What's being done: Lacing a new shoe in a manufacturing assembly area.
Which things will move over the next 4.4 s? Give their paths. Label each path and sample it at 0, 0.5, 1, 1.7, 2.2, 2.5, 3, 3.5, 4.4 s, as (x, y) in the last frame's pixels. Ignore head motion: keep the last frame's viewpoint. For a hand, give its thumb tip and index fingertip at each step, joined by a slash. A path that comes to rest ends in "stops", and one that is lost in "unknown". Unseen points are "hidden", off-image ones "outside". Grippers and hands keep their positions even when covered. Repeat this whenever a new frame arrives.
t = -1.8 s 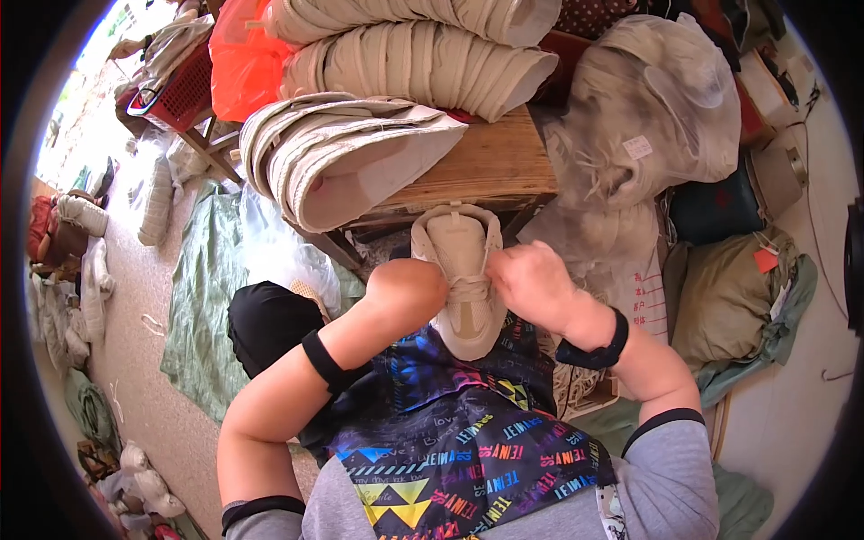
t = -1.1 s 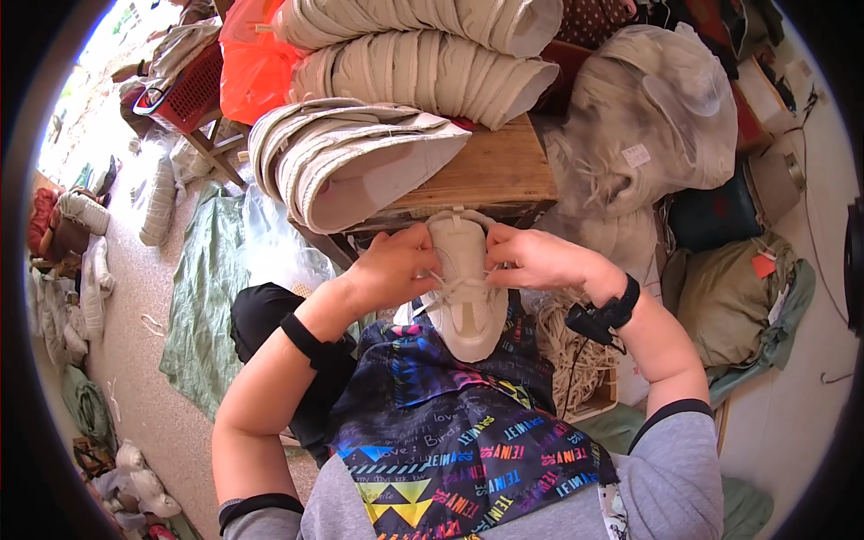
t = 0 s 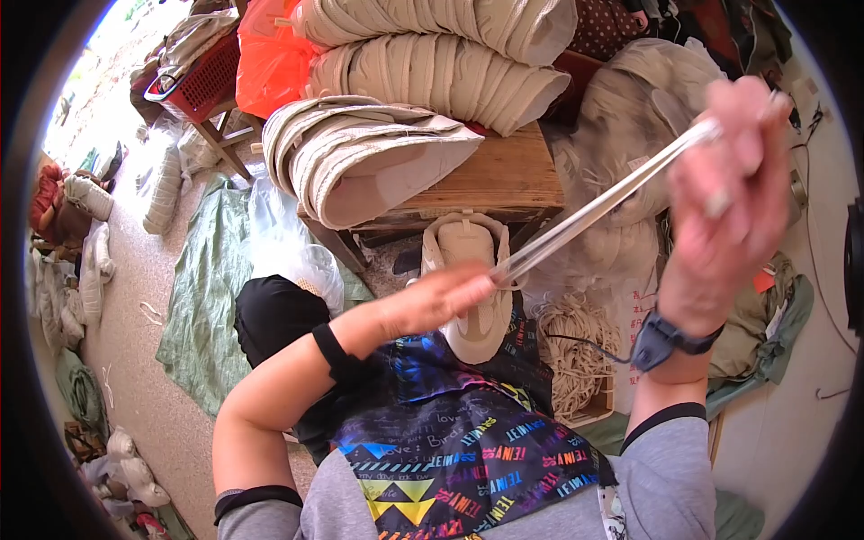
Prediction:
beige shoelace: (520, 262) (468, 280) (464, 285) (467, 278) (467, 283) (475, 277) (443, 254) (467, 276) (466, 279)
left hand: (494, 282)/(502, 291) (456, 238)/(457, 259) (442, 315)/(432, 294) (441, 277)/(443, 289) (408, 242)/(414, 296) (408, 206)/(416, 298) (317, 173)/(392, 201) (197, 245)/(201, 239) (410, 264)/(418, 261)
right hand: (774, 108)/(761, 135) (511, 287)/(507, 273) (511, 296)/(506, 289) (491, 267)/(501, 268) (513, 282)/(520, 265) (481, 350)/(470, 332) (459, 287)/(443, 285) (601, 192)/(587, 189) (525, 256)/(517, 266)

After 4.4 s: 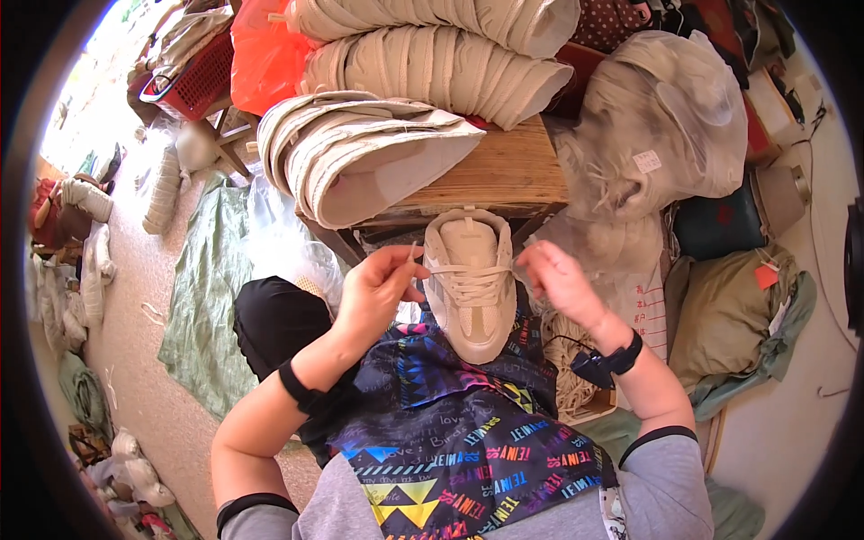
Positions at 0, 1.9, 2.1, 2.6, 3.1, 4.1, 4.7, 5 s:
beige shoelace: (470, 277) (473, 283) (475, 282) (468, 270) (457, 277) (430, 287) (472, 284) (473, 285)
left hand: (411, 262)/(420, 258) (440, 272)/(442, 256) (432, 277)/(446, 258) (456, 259)/(453, 264) (417, 241)/(429, 256) (409, 315)/(420, 310) (445, 282)/(443, 270) (444, 274)/(445, 265)
right hand: (530, 253)/(522, 262) (510, 267)/(506, 254) (510, 273)/(507, 256) (477, 261)/(480, 260) (491, 267)/(492, 258) (472, 263)/(463, 249) (479, 244)/(478, 237) (487, 258)/(489, 247)

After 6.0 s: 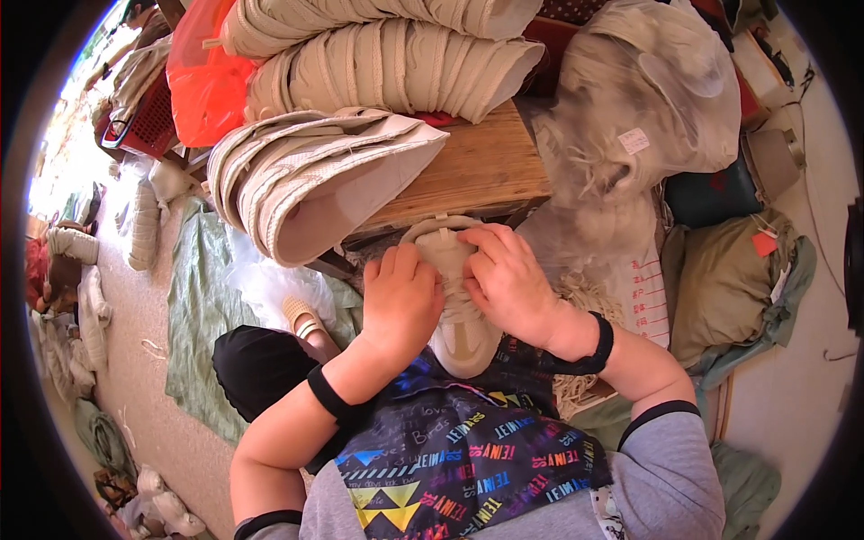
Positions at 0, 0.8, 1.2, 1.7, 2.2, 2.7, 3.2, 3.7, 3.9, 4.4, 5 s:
beige shoelace: (456, 297) (455, 299) (458, 300) (448, 298) (453, 298) (449, 293) (437, 300) (427, 305) (427, 305) (427, 305) (445, 299)
small nested stack of beige shoe uppers: (316, 180) (316, 180) (316, 180) (316, 180) (316, 180) (316, 180) (313, 238) (300, 211) (298, 188) (298, 171) (300, 180)
left hand: (433, 288)/(433, 280) (435, 286)/(436, 277) (441, 285)/(439, 278) (427, 279)/(420, 270) (432, 285)/(425, 280) (394, 283)/(385, 279) (371, 296)/(374, 249) (361, 279)/(360, 266) (347, 303)/(349, 283) (326, 245)/(340, 210) (407, 280)/(408, 262)
right hand: (476, 280)/(474, 267) (472, 280)/(469, 264) (473, 276)/(471, 266) (470, 277)/(471, 268) (468, 275)/(467, 263) (517, 256)/(512, 242) (468, 275)/(467, 251) (387, 218)/(366, 183) (398, 181)/(382, 161) (388, 150)/(373, 129) (474, 271)/(477, 256)

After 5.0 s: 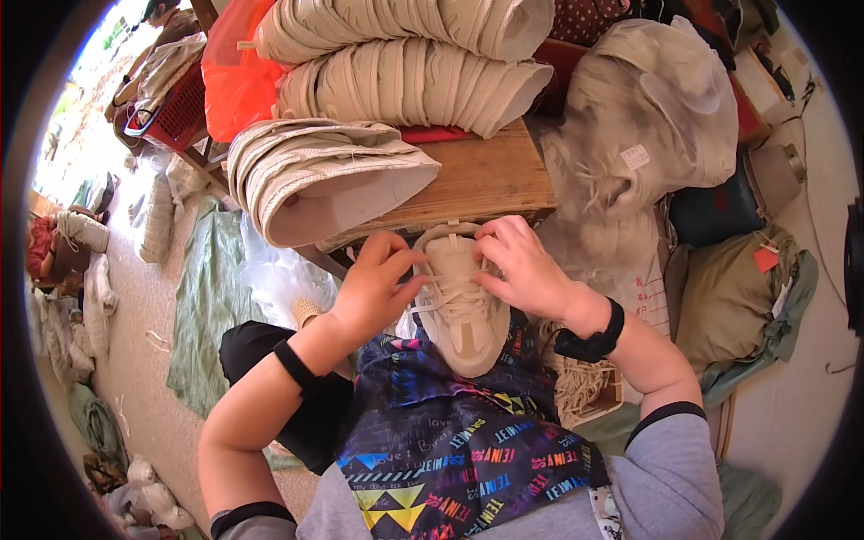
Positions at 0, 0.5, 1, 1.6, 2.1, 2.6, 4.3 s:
beige shoelace: (454, 294) (478, 278) (458, 286) stops
small nested stack of beige shoe uppers: (324, 180) (299, 202) (303, 191) (315, 179) stops
left hand: (419, 279)/(420, 262) (273, 261)/(270, 249) (330, 264)/(322, 204) (380, 251)/(383, 219) (429, 284)/(429, 273) (424, 307)/(426, 292) (330, 273)/(342, 286)
right hand: (481, 274)/(485, 259) (617, 201)/(620, 195) (511, 247)/(516, 238) (489, 262)/(496, 247) (479, 276)/(483, 267) (497, 284)/(496, 273) (524, 232)/(530, 243)

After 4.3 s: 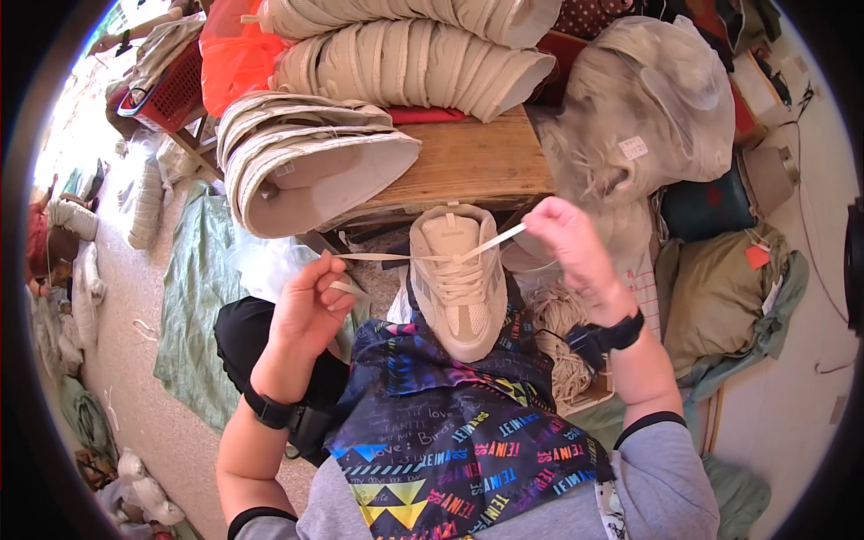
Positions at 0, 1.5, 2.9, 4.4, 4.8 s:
left hand: (326, 253)/(338, 267) (386, 273)/(402, 284) (151, 315)/(153, 300) (423, 273)/(418, 279) (427, 262)/(426, 254)
right hand: (526, 216)/(531, 228) (477, 264)/(479, 258) (620, 226)/(614, 221) (493, 260)/(498, 260) (489, 241)/(489, 234)

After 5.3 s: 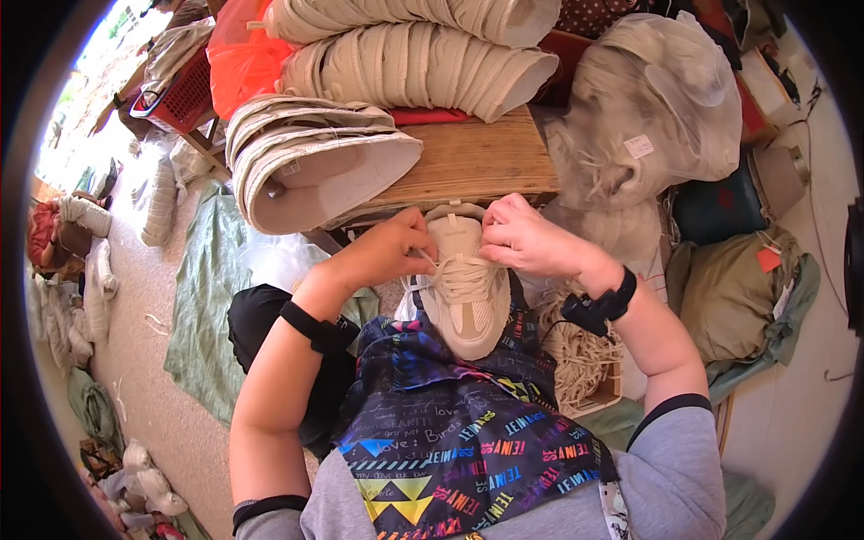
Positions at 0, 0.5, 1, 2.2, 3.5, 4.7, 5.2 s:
beige shoelace: (463, 274) (454, 267) (466, 246) (449, 264) (460, 263) (470, 262) (460, 259)
left hand: (427, 270)/(429, 261) (442, 234)/(441, 236) (450, 234)/(460, 242) (270, 246)/(291, 244) (392, 268)/(398, 272) (440, 269)/(444, 260) (381, 257)/(383, 258)
right hand: (489, 261)/(493, 250) (456, 252)/(461, 250) (499, 91)/(463, 115) (496, 259)/(490, 252) (713, 144)/(710, 130) (645, 158)/(631, 151) (592, 186)/(590, 177)

